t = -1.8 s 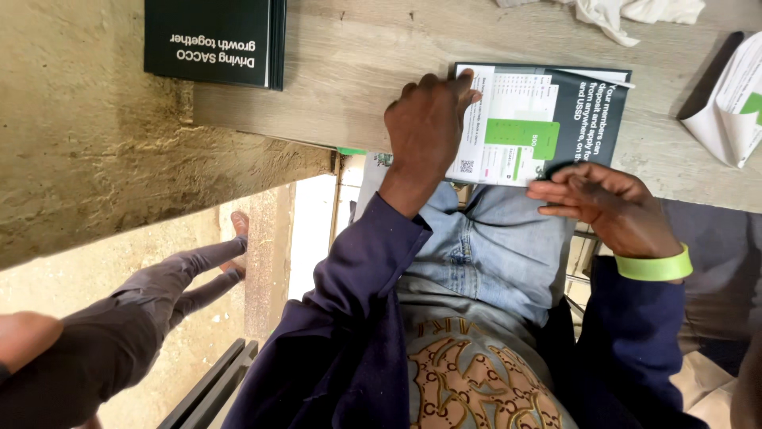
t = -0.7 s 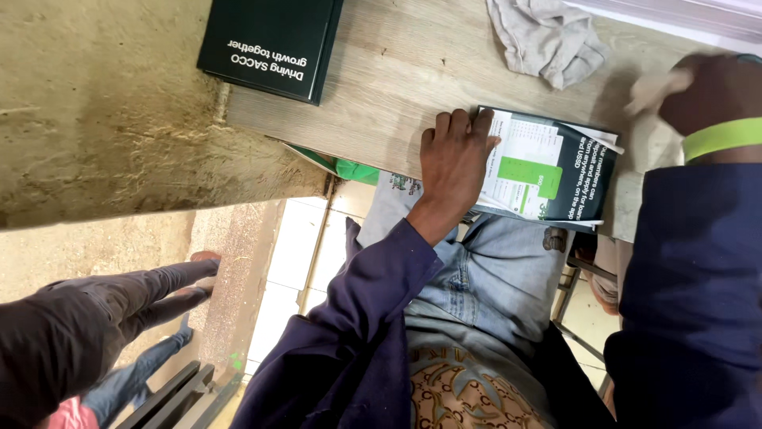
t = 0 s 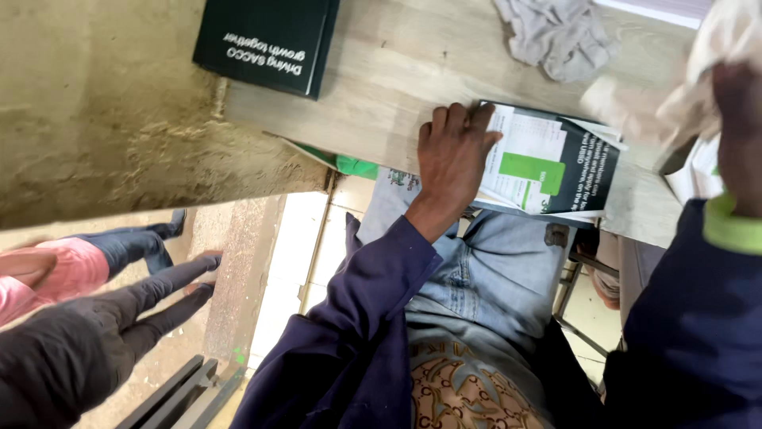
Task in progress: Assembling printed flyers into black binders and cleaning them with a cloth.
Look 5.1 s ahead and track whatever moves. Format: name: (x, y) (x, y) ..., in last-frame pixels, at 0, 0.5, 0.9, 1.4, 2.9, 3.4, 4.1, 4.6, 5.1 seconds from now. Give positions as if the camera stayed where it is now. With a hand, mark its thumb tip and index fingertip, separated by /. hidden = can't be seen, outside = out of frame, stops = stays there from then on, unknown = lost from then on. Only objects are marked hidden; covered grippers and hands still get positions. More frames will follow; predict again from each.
black binder with green and white flyer: (542, 162) (545, 161) (553, 165) (551, 166) hidden hidden (563, 177) (556, 173) (553, 172)
white cloth: (697, 83) (589, 119) (549, 159) (550, 157) hidden hidden hidden (616, 202) (522, 200)
grey cloth: (555, 33) (555, 33) (555, 33) (591, 31) hidden hidden hidden (529, 165) (529, 164)
left hand: (500, 137)/(487, 108) (502, 135)/(493, 104) (529, 93)/(532, 65) (554, 35)/(557, 5) unknown
right hand: (729, 24)/(709, 61) (594, 145)/(586, 125) (546, 191)/(527, 177) (546, 197)/(525, 177) unknown

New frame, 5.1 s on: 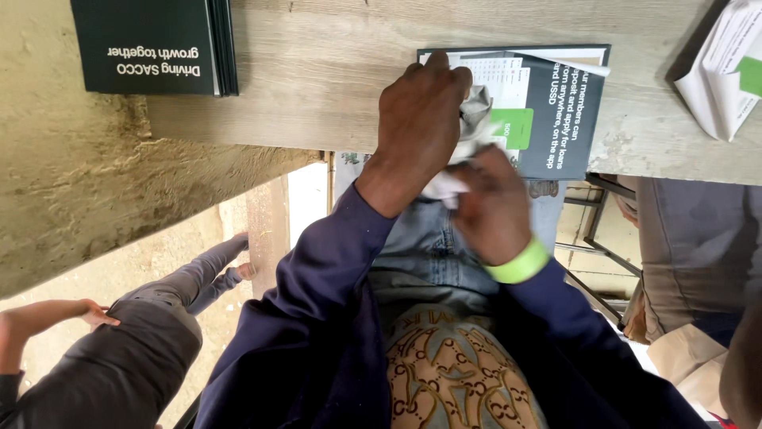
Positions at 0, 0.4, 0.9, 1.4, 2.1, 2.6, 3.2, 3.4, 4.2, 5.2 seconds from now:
white cloth: (462, 167) (554, 101) (489, 50) (513, 32) (551, 87) (553, 25) (564, 3) (550, 23) (578, 119) (595, 139)
grey cloth: (475, 114) (500, 152) (502, 152) (500, 142) (507, 143) (537, 106) (527, 39) (466, 59) (526, 64) (491, 89)
left hand: (435, 112)/(450, 110) (466, 142)/(483, 140) (477, 140)/(486, 142) (471, 133)/(480, 139) (473, 133)/(482, 141) (507, 86)/(508, 89) (477, 70)/(492, 41) (424, 96)/(439, 69) (466, 83)/(489, 74) (468, 91)/(471, 84)
right hand: (472, 186)/(459, 180) (581, 124)/(561, 101) (492, 49)/(487, 38) (535, 44)/(515, 42) (553, 129)/(547, 105) (576, 49)/(564, 31) (569, 44)/(568, 33) (578, 41)/(572, 34) (603, 154)/(583, 131) (593, 191)/(578, 170)

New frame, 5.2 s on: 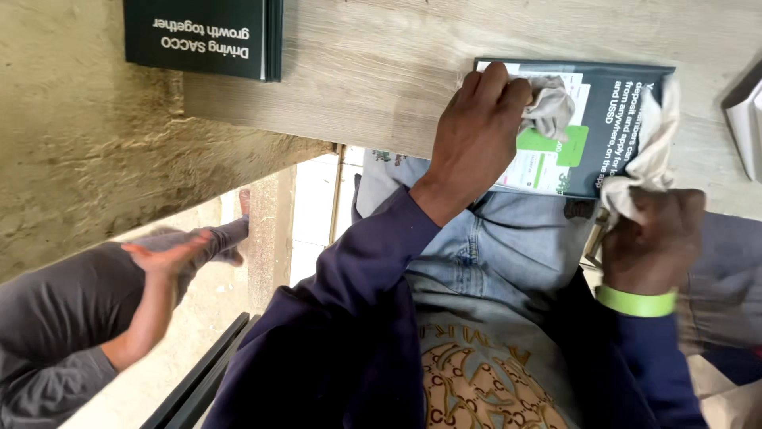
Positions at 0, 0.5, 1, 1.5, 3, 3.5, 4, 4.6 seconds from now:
black binder with green and white flyer: (564, 131) (569, 137) (564, 139) (550, 136) (555, 155) (550, 147) (568, 135) (548, 142)
white cloth: (641, 167) (560, 185) (499, 164) (610, 111) hidden hidden hidden (581, 27)
grey cloth: (547, 106) (544, 111) (532, 108) (537, 105) hidden hidden (572, 47) (547, 69)
left hand: (521, 104)/(527, 98) (501, 114)/(514, 101) (516, 116)/(506, 98) (513, 119)/(512, 98) (538, 83)/(521, 85) (523, 74)/(527, 76) (533, 64)/(547, 41) (513, 69)/(519, 62)
right hand: (631, 218)/(619, 196) (552, 207)/(537, 192) (483, 208)/(465, 195) (577, 164)/(595, 119) unknown

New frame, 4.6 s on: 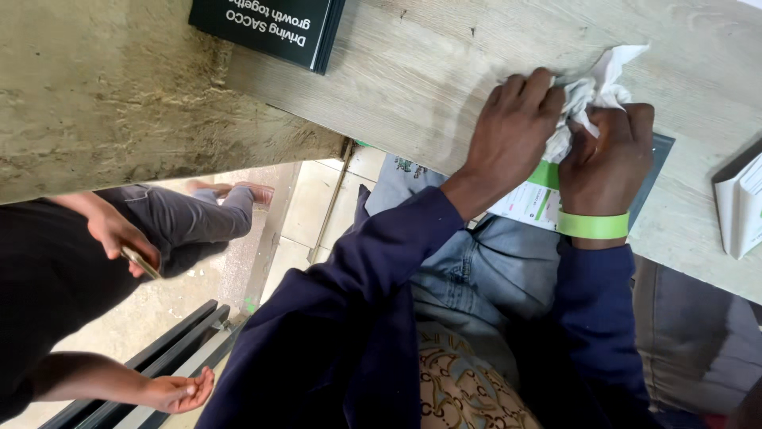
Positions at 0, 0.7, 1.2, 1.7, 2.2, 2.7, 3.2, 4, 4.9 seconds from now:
black binder with green and white flyer: (557, 179) (560, 181) (567, 175) (560, 179) (556, 173) (544, 185) (561, 195) (541, 192) (571, 198)
white cloth: (602, 86) (640, 97) (603, 149) (618, 156) (648, 105) (593, 119) (677, 139) (543, 202) (542, 212)
grey cloth: (568, 114) (602, 123) (570, 110) (554, 91) (568, 100) (567, 110) (541, 149) (548, 125) (551, 127)
left hand: (538, 109)/(546, 104) (553, 148)/(583, 118) (533, 121)/(541, 120) (521, 105)/(536, 96) (547, 115)/(556, 104) (545, 116)/(553, 114) (508, 155)/(522, 155) (515, 136)/(531, 127) (524, 135)/(537, 128)
right hand: (587, 127)/(590, 118) (633, 136)/(643, 130) (586, 141)/(589, 139) (616, 115)/(626, 112) (628, 135)/(643, 121) (586, 137)/(596, 135) (651, 164)/(663, 154) (527, 232)/(536, 215) (534, 240)/(530, 225)

